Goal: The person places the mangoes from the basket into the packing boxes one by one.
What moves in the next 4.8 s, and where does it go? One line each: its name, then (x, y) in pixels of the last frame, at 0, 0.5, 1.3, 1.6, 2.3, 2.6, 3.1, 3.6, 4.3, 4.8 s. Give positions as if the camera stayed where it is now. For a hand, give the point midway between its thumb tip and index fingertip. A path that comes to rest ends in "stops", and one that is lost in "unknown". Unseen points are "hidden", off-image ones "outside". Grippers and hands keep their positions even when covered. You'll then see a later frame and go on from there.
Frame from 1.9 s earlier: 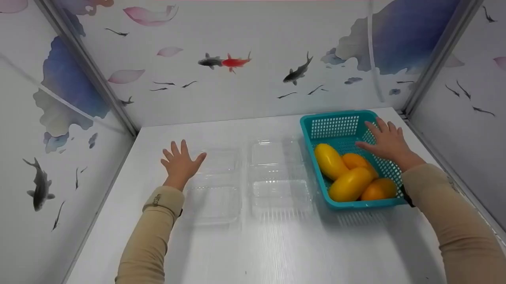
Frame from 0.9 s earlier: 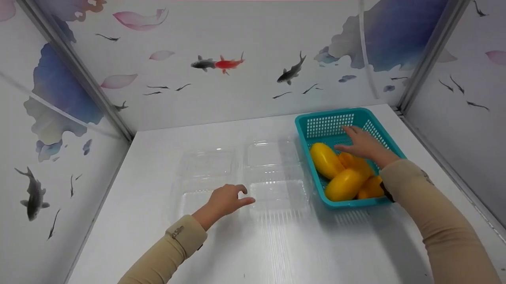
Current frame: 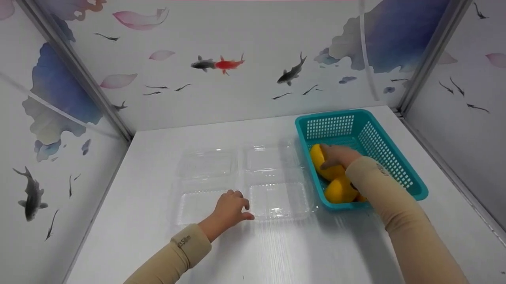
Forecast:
large yellow mango: (341, 189) (341, 189) (342, 188) (342, 188) (344, 173) (346, 168) (332, 145) (297, 145) (266, 188) (268, 196)
right hand: (323, 157) (336, 168) unknown

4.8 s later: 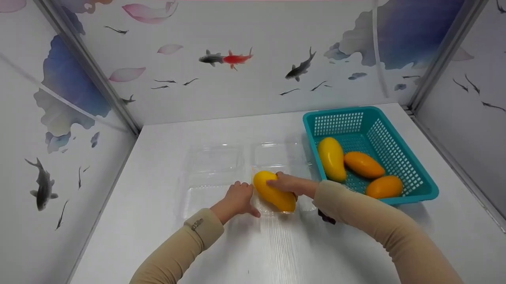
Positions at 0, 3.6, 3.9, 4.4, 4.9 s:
small orange mango: (364, 165) (364, 160) (361, 149) (338, 136) (303, 158)
right hand: (276, 180) (362, 156) (358, 144) (334, 132) (301, 152)

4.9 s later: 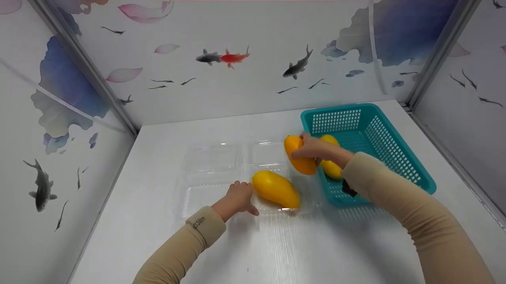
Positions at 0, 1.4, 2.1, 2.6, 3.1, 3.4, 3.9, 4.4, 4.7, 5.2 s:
small orange mango: (300, 155) (301, 186) (287, 190) stops
clear plastic clamshell box: (281, 177) (281, 177) (274, 179) (270, 180) (270, 179) (269, 176) (269, 177) (270, 189) stops
left hand: (259, 203) (259, 204) (251, 209) (244, 210) (244, 208) (244, 207) (244, 206) (238, 201) stops
right hand: (299, 150) (302, 178) (294, 158) unknown

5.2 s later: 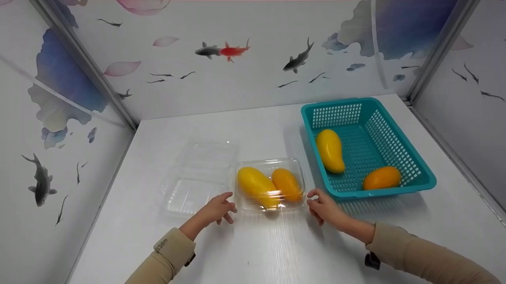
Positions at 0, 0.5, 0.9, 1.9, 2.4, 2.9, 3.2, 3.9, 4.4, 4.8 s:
large yellow mango: (259, 187) (259, 187) (259, 187) (259, 187) (259, 187) (260, 179) (261, 172) (261, 144) (262, 139) (262, 138)
small orange mango: (287, 185) (287, 185) (287, 185) (287, 185) (287, 185) (287, 178) (287, 170) (286, 143) (285, 138) (285, 136)
clear plastic clamshell box: (270, 185) (270, 187) (271, 186) (272, 185) (271, 185) (271, 178) (272, 170) (271, 143) (271, 138) (271, 137)
left hand: (237, 199) (240, 202) (243, 203) (239, 197) (268, 202) (271, 194) (272, 186) (273, 155) (277, 145) (276, 141)
right hand: (310, 200) (308, 202) (308, 200) (307, 211) (303, 208) (319, 179) stops

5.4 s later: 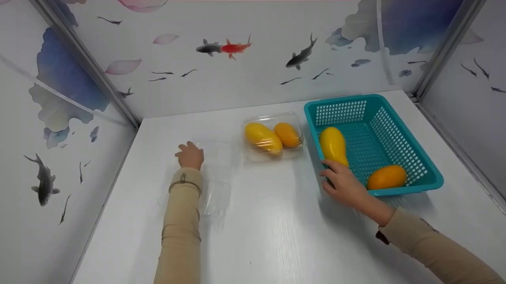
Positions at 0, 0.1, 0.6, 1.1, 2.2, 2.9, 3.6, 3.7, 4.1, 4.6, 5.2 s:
clear plastic clamshell box: (205, 178) (205, 178) (208, 180) (206, 186) (224, 186) (267, 171) (279, 165) (279, 165) (279, 167) (279, 173) (278, 182)
left hand: (201, 148) (196, 154) (187, 165) (184, 174) (199, 178) (237, 162) (252, 158) (253, 158) (251, 162) (249, 165) (252, 189)

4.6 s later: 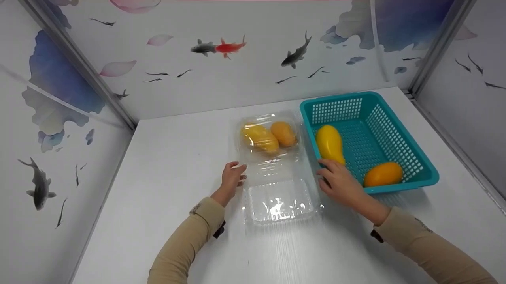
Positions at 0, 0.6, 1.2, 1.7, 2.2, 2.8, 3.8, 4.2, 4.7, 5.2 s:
large yellow mango: (330, 145) (330, 145) (330, 145) (330, 147) (334, 143) (339, 138) (277, 173) (268, 189) stops
left hand: (246, 165) (249, 188) (249, 182) (250, 174) stops
right hand: (321, 177) (321, 176) (331, 122) (328, 135) unknown

